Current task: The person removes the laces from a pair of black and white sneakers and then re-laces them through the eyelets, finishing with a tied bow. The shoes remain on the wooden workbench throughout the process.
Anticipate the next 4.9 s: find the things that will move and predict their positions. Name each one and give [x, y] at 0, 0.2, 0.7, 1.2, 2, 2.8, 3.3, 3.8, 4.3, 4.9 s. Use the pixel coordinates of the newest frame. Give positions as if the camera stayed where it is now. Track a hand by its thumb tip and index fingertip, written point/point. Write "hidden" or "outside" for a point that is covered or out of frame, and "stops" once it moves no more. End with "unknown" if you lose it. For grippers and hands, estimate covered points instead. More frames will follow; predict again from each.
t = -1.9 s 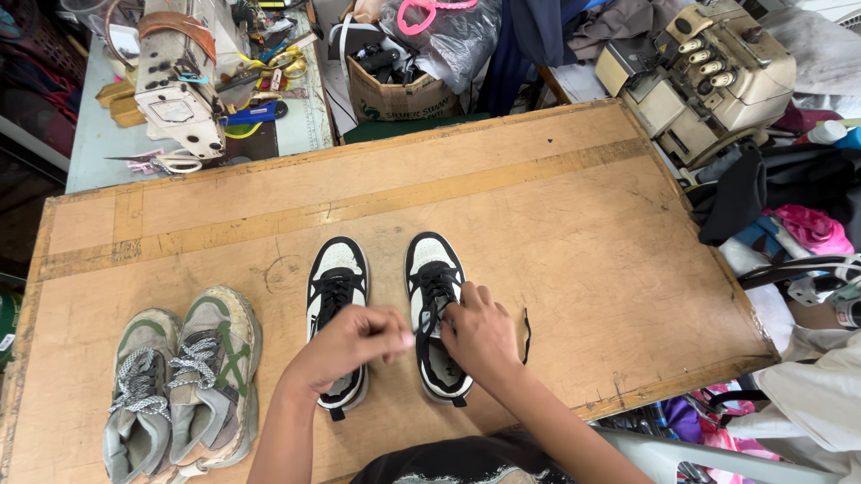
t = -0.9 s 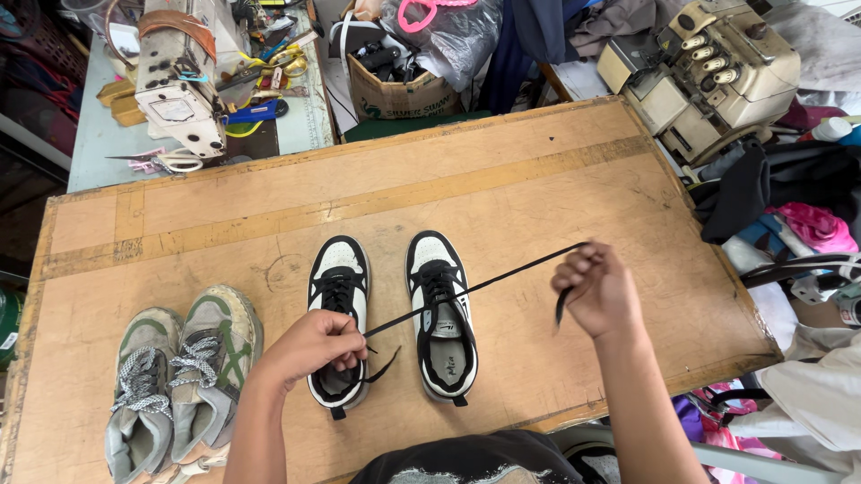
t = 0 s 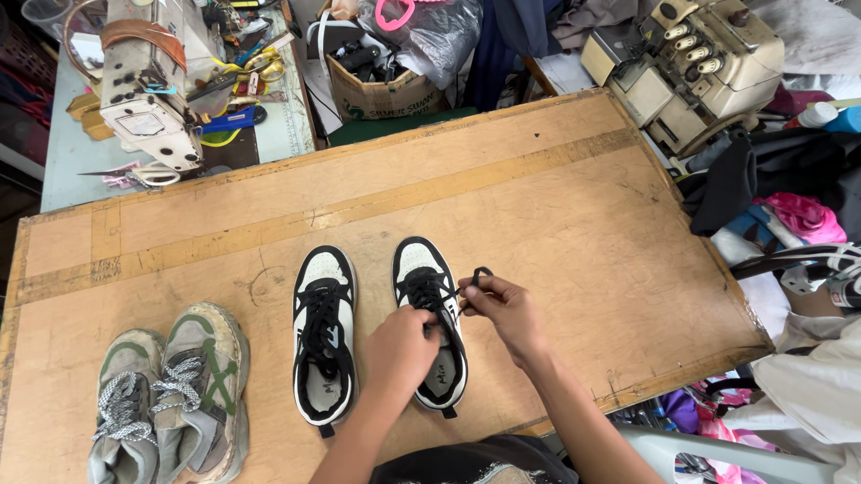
right hand: [469, 290]/[462, 285] [459, 309]/[459, 293] [455, 304]/[464, 293] [450, 298]/[457, 292] [447, 306]/[457, 297] stops

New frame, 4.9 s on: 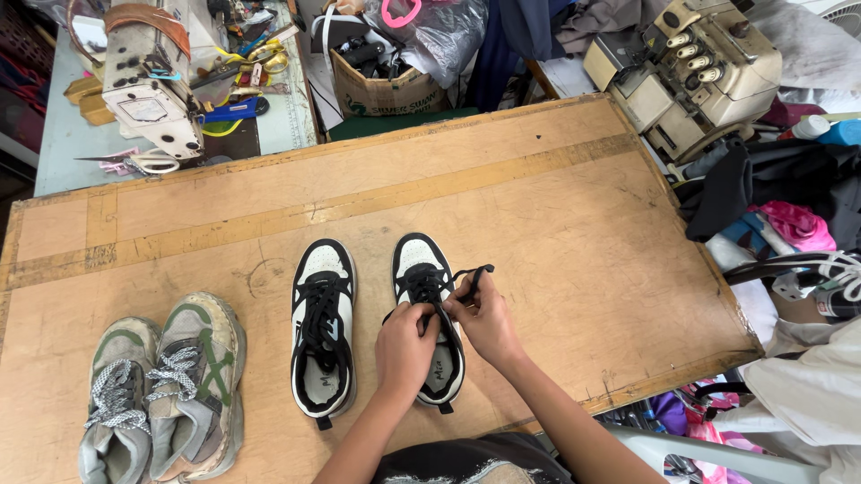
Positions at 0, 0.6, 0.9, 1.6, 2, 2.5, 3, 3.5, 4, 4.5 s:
right hand: [450, 302]/[464, 291] [459, 296]/[474, 286] [454, 299]/[471, 288] [451, 303]/[465, 287] [444, 323]/[461, 290] [458, 315]/[472, 291] stops

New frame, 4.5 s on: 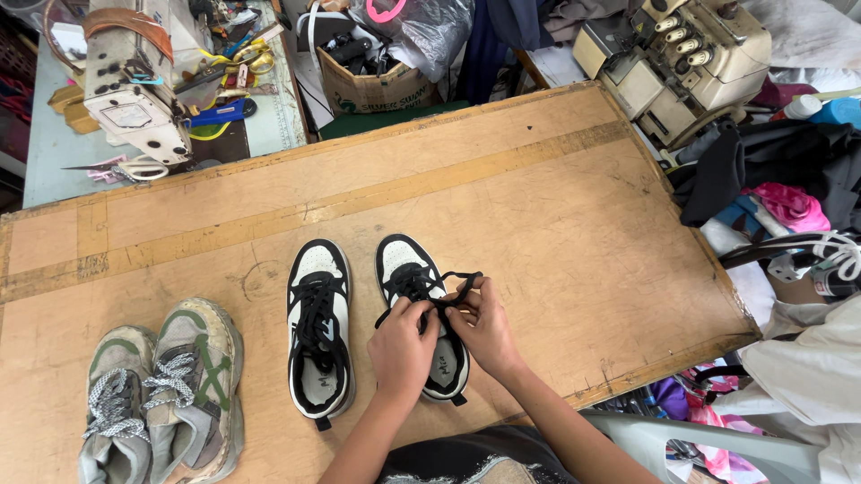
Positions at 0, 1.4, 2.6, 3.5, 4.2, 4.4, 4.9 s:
black shoelace: [428, 292] [416, 300] [416, 305] [409, 299] [407, 291] [405, 288] [392, 297]
left hand: [435, 312]/[430, 309] [342, 302]/[342, 308] [431, 355]/[420, 362] [401, 300]/[413, 308] [361, 308]/[350, 295] [401, 319]/[382, 307] [425, 337]/[406, 333]
right hand: [450, 310]/[462, 292] [454, 305]/[461, 291] [448, 317]/[454, 295] [411, 328]/[406, 321] [459, 255]/[447, 254] [417, 292]/[420, 290] [409, 313]/[410, 307]

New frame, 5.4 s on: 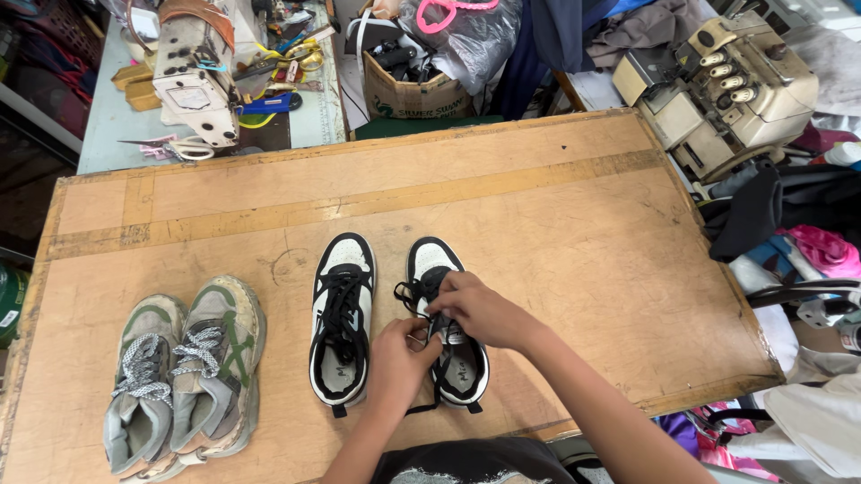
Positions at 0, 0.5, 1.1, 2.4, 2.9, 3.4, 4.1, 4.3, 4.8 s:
black shoelace: [420, 296] [424, 294] [417, 294] [421, 297] [430, 297] [452, 309] [441, 300] [443, 300] [451, 306]
right hand: [445, 315]/[432, 313] [437, 314]/[440, 311] [439, 311]/[437, 313] [447, 314]/[440, 314] [449, 331]/[452, 324] [613, 290]/[608, 292] [449, 318]/[459, 314] [458, 318]/[470, 320] [504, 309]/[511, 314]

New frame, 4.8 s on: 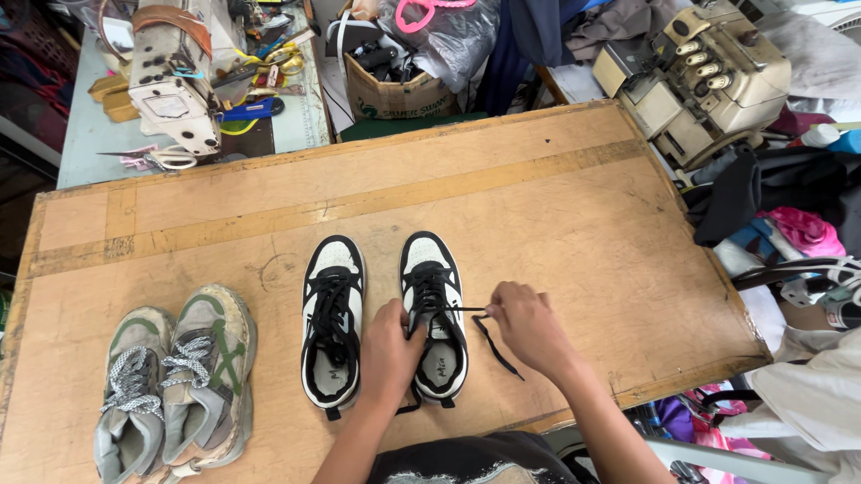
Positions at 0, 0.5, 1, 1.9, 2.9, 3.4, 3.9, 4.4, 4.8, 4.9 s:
black and white sneaker: [433, 316] [429, 297] [432, 297] [427, 295] [429, 296] stops
black shoelace: [440, 302] [438, 289] [441, 282] [434, 273] [434, 280] [430, 293] [435, 280] [432, 297] [432, 292] [430, 288]
left hand: [423, 323]/[403, 323] [416, 304]/[398, 311] [423, 308]/[402, 308] [438, 304]/[432, 296] [438, 309]/[427, 311] [390, 324]/[388, 338] [441, 303]/[432, 300] [431, 415]/[430, 402] [435, 331]/[425, 333] [432, 333]/[425, 335]
right hand: [492, 303]/[500, 308] [490, 320]/[492, 330] [620, 233]/[612, 238] [454, 284]/[461, 264] [452, 318]/[465, 288] [459, 316]/[468, 295] [452, 311]/[465, 302] [458, 312]/[470, 301] stops

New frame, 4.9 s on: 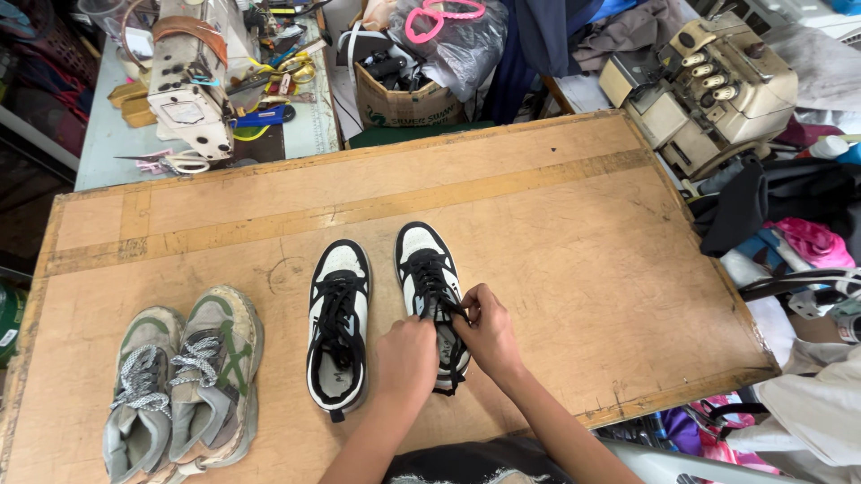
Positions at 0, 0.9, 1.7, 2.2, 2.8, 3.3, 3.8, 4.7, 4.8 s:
black shoelace: [432, 290] [420, 281] [404, 281] [404, 282] [418, 287] [446, 309] [420, 291] stops
left hand: [433, 336]/[427, 337] [374, 289]/[382, 297] [418, 326]/[407, 317] [418, 323]/[407, 312] [420, 326]/[413, 315] [418, 327]/[409, 319] [422, 324]/[410, 311] [335, 329]/[314, 310] [335, 325]/[310, 310]
right hand: [460, 318]/[470, 306] [466, 264]/[454, 280] [415, 304]/[412, 300] [419, 308]/[407, 298] [433, 318]/[440, 314] [554, 283]/[551, 289] [446, 326]/[463, 315] [444, 318]/[456, 298] [446, 316]/[454, 298]

